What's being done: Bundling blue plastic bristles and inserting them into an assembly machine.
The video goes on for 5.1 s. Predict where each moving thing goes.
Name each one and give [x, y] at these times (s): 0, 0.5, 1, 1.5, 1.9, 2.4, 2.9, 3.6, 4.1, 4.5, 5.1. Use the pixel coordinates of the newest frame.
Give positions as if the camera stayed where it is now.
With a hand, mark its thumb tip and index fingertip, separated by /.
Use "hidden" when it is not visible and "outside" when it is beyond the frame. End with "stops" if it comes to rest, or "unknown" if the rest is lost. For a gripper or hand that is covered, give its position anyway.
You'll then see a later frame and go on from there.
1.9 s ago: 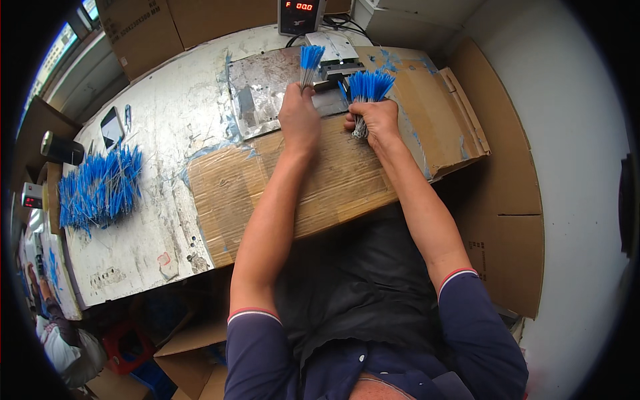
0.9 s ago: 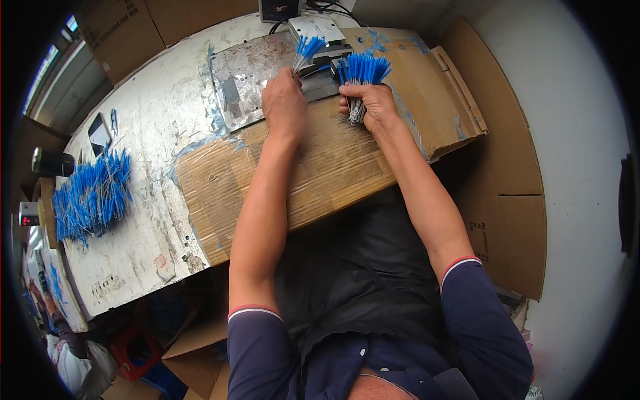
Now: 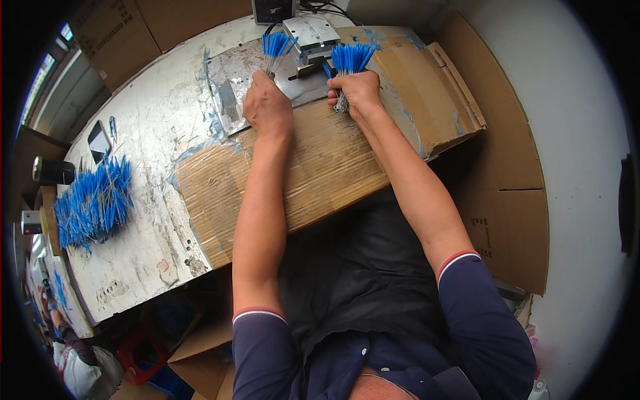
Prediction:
small bundle of blue-tipped bristles: [275, 51] [299, 54] [313, 62] [292, 51] [290, 49] [303, 55] [312, 62] [290, 51] [303, 54] [312, 61] [292, 49]
large bundle of blue-tipped bristles: [349, 70] [355, 76] [355, 81] [350, 75] [353, 70] [352, 79] [356, 82] [348, 70] [355, 77] [354, 76] [350, 68]
left hand: [270, 80]/[268, 80] [287, 81]/[284, 82] [293, 83]/[291, 79] [285, 76]/[279, 79] [280, 77]/[277, 74] [291, 77]/[287, 77] [295, 81]/[293, 81] [282, 73]/[278, 76] [294, 76]/[289, 78] [296, 82]/[293, 83] [283, 75]/[279, 78]

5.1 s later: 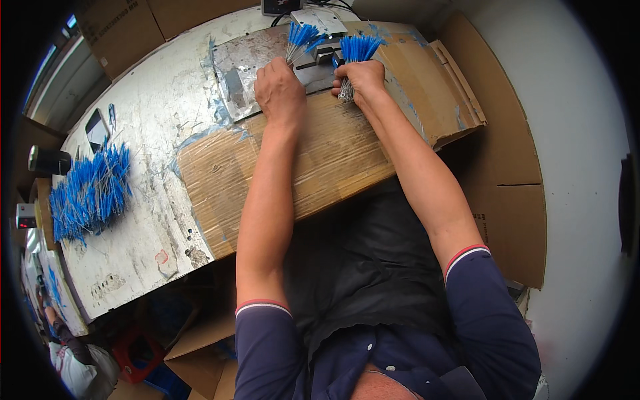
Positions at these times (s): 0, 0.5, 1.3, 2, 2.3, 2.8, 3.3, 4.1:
small bundle of blue-tipped bristles: [300, 40] [313, 45] [303, 43] [305, 41] [304, 42] [299, 40] [313, 46] [298, 39]
large bundle of blue-tipped bristles: [356, 61] [360, 68] [361, 71] [359, 67] [356, 64] [354, 59] [365, 70] [358, 63]

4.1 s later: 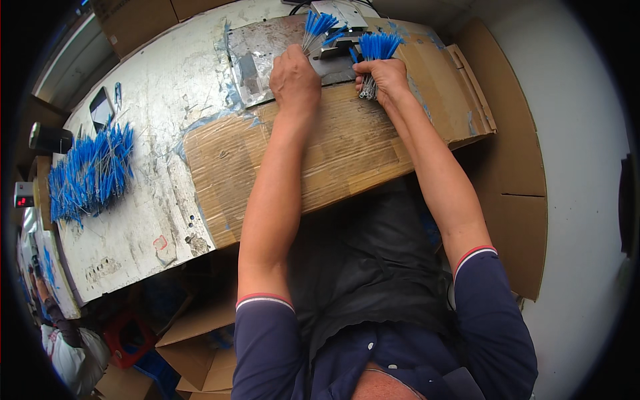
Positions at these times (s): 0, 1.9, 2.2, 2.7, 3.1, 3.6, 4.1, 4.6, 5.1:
small bundle of blue-tipped bristles: [317, 29] [315, 31] [317, 29] [317, 29] [328, 36] [336, 44] [316, 30] [332, 38] [336, 44]

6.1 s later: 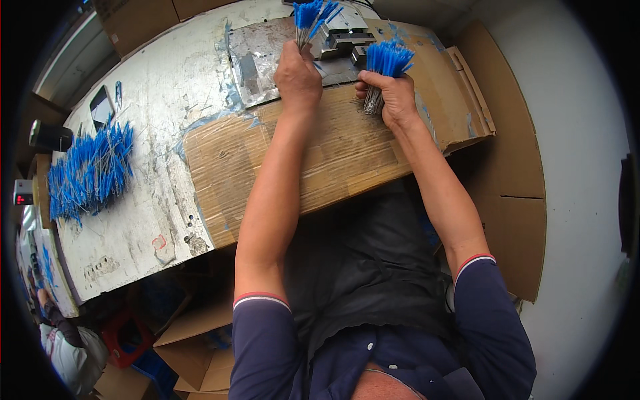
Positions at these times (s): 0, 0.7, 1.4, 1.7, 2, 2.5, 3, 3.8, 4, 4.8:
small bundle of blue-tipped bristles: [308, 21] [310, 25] [336, 37] [335, 37] [338, 39] [328, 35] [337, 30] [313, 27] [315, 27] [339, 43]
large bundle of blue-tipped bristles: [383, 72] [379, 66] [380, 67] [378, 69] [382, 70] [377, 69] [361, 76] [375, 64] [374, 63] [378, 70]
left hand: [306, 45]/[302, 48] [309, 48]/[309, 52] [321, 59]/[316, 57] [319, 61]/[314, 59] [318, 61]/[315, 60] [308, 62]/[310, 54] [328, 52]/[327, 53] [308, 51]/[305, 52] [307, 51]/[302, 52] [317, 62]/[317, 60]
right hand: [363, 72]/[366, 72] [360, 69]/[366, 73] [361, 68]/[365, 68] [359, 73]/[363, 73] [364, 72]/[368, 72] [359, 73]/[363, 75] [342, 82]/[343, 81] [356, 72]/[361, 72] stops

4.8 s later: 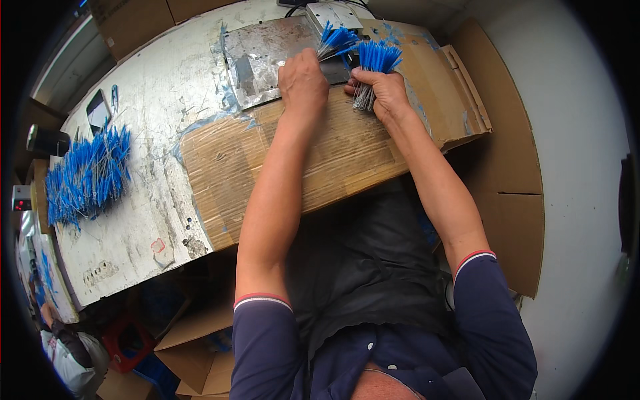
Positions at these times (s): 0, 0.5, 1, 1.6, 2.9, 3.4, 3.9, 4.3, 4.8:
small bundle of blue-tipped bristles: [335, 43] [326, 41] [313, 32] [330, 42] [334, 32] [309, 28] [315, 30] [329, 37] [337, 48]
large bundle of blue-tipped bristles: [374, 70] [377, 70] [371, 59] [374, 69] [360, 75] [375, 65] [374, 59] [371, 65] [377, 66]
left hand: [313, 62]/[313, 61] [304, 66]/[305, 59] [298, 56]/[296, 51] [309, 62]/[308, 60] [326, 55]/[324, 54] [307, 51]/[307, 53] [306, 52]/[300, 53] [313, 61]/[309, 58] [314, 68]/[315, 60]
right hand: [354, 72]/[357, 71] [356, 78]/[363, 76] [351, 68]/[355, 66] [353, 68]/[356, 70] [345, 79]/[345, 80] [355, 72]/[359, 73] [352, 59]/[354, 61] [354, 65]/[358, 68] [355, 72]/[358, 73]

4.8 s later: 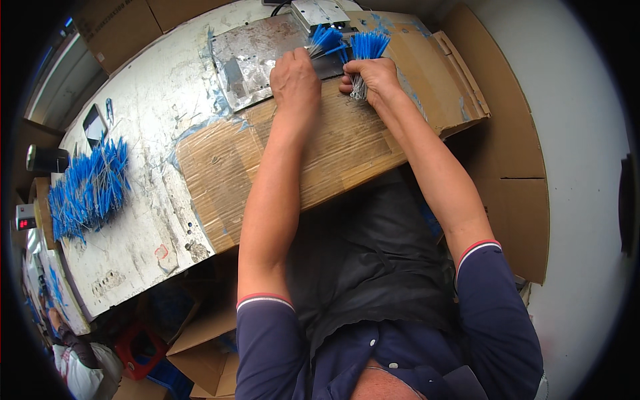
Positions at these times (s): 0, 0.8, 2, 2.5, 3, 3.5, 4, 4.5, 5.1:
small bundle of blue-tipped bristles: [324, 43] [302, 31] [325, 43] [288, 27] [308, 29] [316, 35] [307, 33] [301, 29] [315, 36]
left hand: [303, 65]/[303, 57] [289, 57]/[287, 55] [303, 62]/[302, 60] [285, 51]/[279, 53] [296, 55]/[291, 54] [300, 59]/[297, 56] [292, 61]/[291, 59] [290, 54]/[286, 55] [298, 59]/[296, 57]

